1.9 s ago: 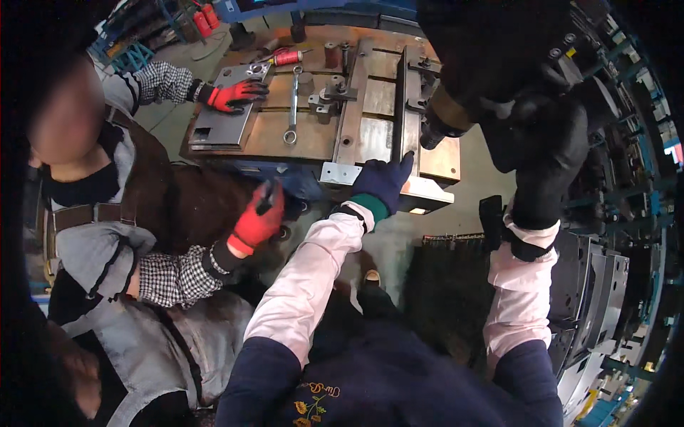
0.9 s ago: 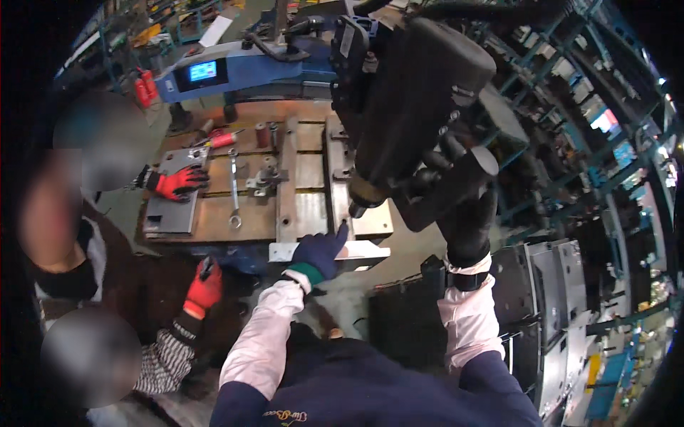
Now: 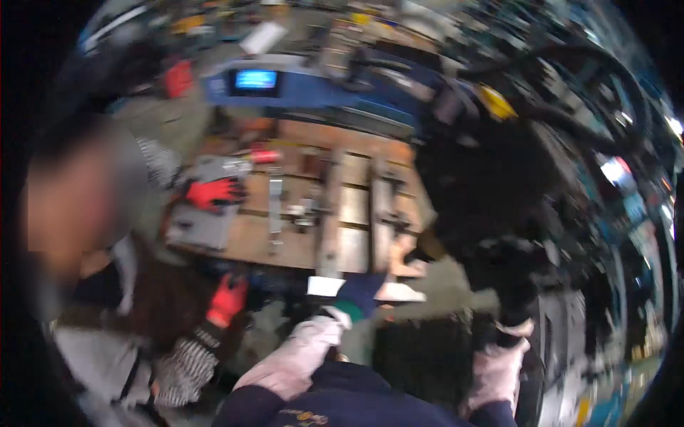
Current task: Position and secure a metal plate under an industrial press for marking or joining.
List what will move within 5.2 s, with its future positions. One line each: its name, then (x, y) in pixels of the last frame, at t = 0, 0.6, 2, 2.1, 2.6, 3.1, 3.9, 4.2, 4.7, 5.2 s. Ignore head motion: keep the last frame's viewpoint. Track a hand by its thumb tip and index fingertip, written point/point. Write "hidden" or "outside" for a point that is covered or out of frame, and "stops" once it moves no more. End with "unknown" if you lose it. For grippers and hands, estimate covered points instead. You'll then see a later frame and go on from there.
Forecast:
bent metal plate: (363, 291) (368, 290) (330, 317) (331, 314) (319, 308) (319, 297) (350, 295) (352, 288) stops
black tapping machine head: (486, 187) (462, 222) stops
left hand: (375, 298)/(381, 274) (385, 301)/(380, 259) (301, 305)/(317, 296) (303, 305)/(322, 296) (318, 315)/(335, 305) (340, 335)/(346, 316) (356, 345)/(359, 329) (353, 303)/(361, 277) (347, 294)/(353, 266) (362, 298)/(352, 273)
right hand: (502, 271)/(497, 245) (515, 287)/(507, 263) (388, 353)/(396, 326) (387, 354)/(392, 322) (362, 334)/(371, 306) (356, 314)/(359, 283) (362, 306)/(366, 285) (354, 293)/(360, 275) (358, 296)/(361, 276) (512, 288)/(518, 268)

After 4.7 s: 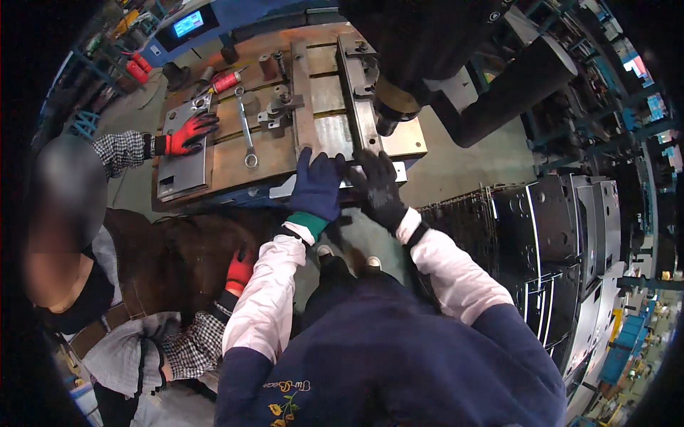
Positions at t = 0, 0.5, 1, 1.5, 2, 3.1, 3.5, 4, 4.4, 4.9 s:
bent metal plate: (340, 184) (343, 182) (356, 181) stops
black tapping machine head: (427, 41) (427, 41) (436, 32) (439, 24) (460, 20) (487, 72) (473, 69) (466, 72) (472, 66) (467, 72)
left hand: (342, 192)/(340, 158) (360, 193)/(342, 166) (373, 190)/(355, 174) (369, 186)/(357, 153) (374, 193)/(351, 168) (371, 192)/(358, 171) (370, 189)/(357, 171) (365, 188)/(357, 169) stops
right hand: (353, 191)/(348, 166) (543, 146)/(545, 114) (528, 76)/(503, 52) (522, 68)/(498, 40) (542, 70)/(525, 63) (576, 164)/(548, 123) (565, 168)/(549, 129) (566, 152)/(541, 118) (567, 156)/(546, 129) (557, 160)/(546, 122)

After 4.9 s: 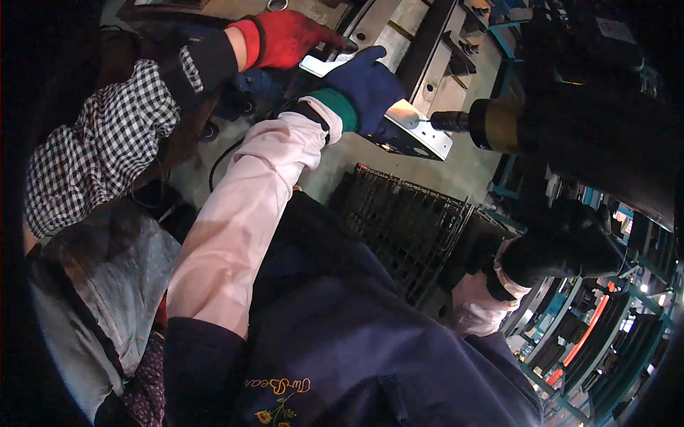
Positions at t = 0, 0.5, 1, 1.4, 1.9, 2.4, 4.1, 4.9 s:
right hand: (593, 258)/(602, 226) (598, 267)/(593, 239) (595, 267)/(590, 240) (597, 266)/(592, 237) (588, 216)/(618, 241) (585, 250)/(590, 219) (600, 268)/(595, 226) (598, 262)/(597, 223)

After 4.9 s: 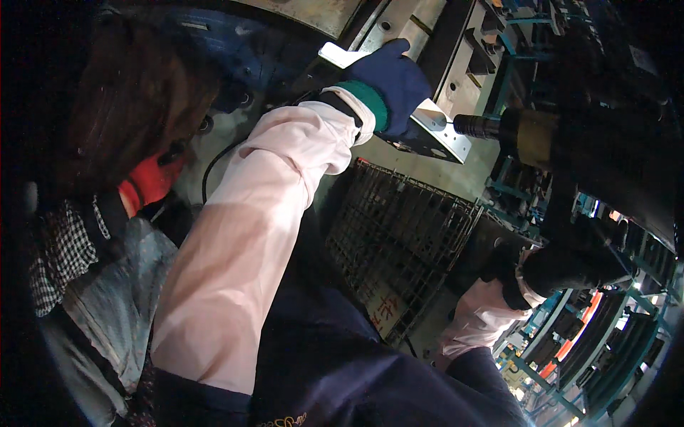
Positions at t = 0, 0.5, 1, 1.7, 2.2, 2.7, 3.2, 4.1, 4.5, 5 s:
black tapping machine head: (615, 160) (616, 159) (619, 161) (619, 169) (612, 166) (606, 168) (605, 164) (670, 161) (667, 159) (664, 144)
left hand: (410, 124)/(409, 97) (404, 119)/(407, 97) (405, 114)/(413, 97) (407, 121)/(409, 102) (394, 117)/(406, 98) (402, 133)/(407, 99) (403, 133)/(404, 100) (414, 120)/(439, 102) (415, 130)/(433, 107) (435, 130)/(460, 121)
right hand: (612, 273)/(612, 234) (617, 270)/(616, 239) (618, 272)/(619, 237) (611, 275)/(614, 236) (605, 268)/(608, 218) (591, 284)/(607, 243) (587, 267)/(596, 234) (655, 303)/(670, 271) (647, 317)/(672, 263) (632, 321)/(661, 263)

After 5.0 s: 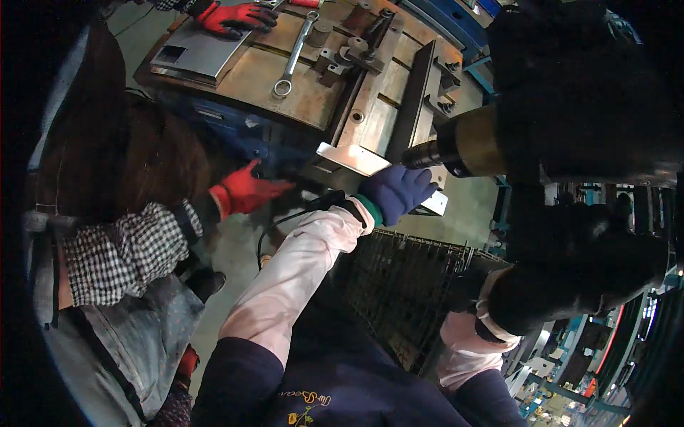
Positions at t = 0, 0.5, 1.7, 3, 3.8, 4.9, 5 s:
black tapping machine head: (582, 128) (557, 132) (515, 120) (521, 105) stops
left hand: (416, 191)/(434, 179) (418, 202)/(430, 184) (424, 200)/(436, 174) (428, 203)/(439, 179) stops
right hand: (596, 290)/(621, 229) (577, 294)/(607, 222) (549, 268)/(587, 207) (541, 255)/(574, 194) (533, 246)/(563, 187) (523, 254)/(551, 199) (523, 257)/(551, 204)

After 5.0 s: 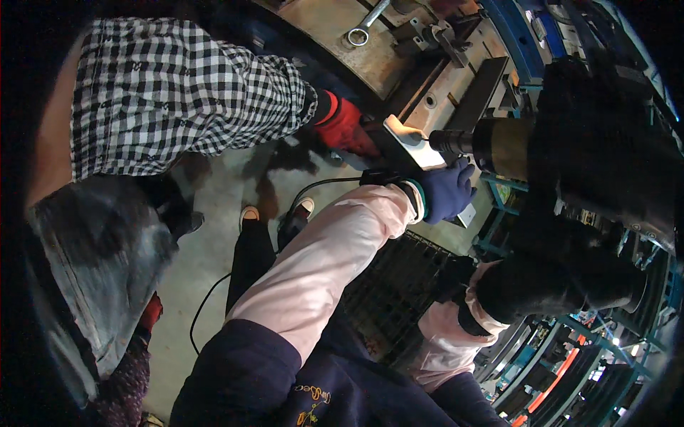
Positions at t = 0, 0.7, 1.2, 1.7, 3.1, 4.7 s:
right hand: (567, 285)/(593, 249) (555, 296)/(580, 263) (553, 294)/(577, 262) (551, 297)/(573, 266) (552, 294)/(572, 268) (577, 261)/(594, 240)

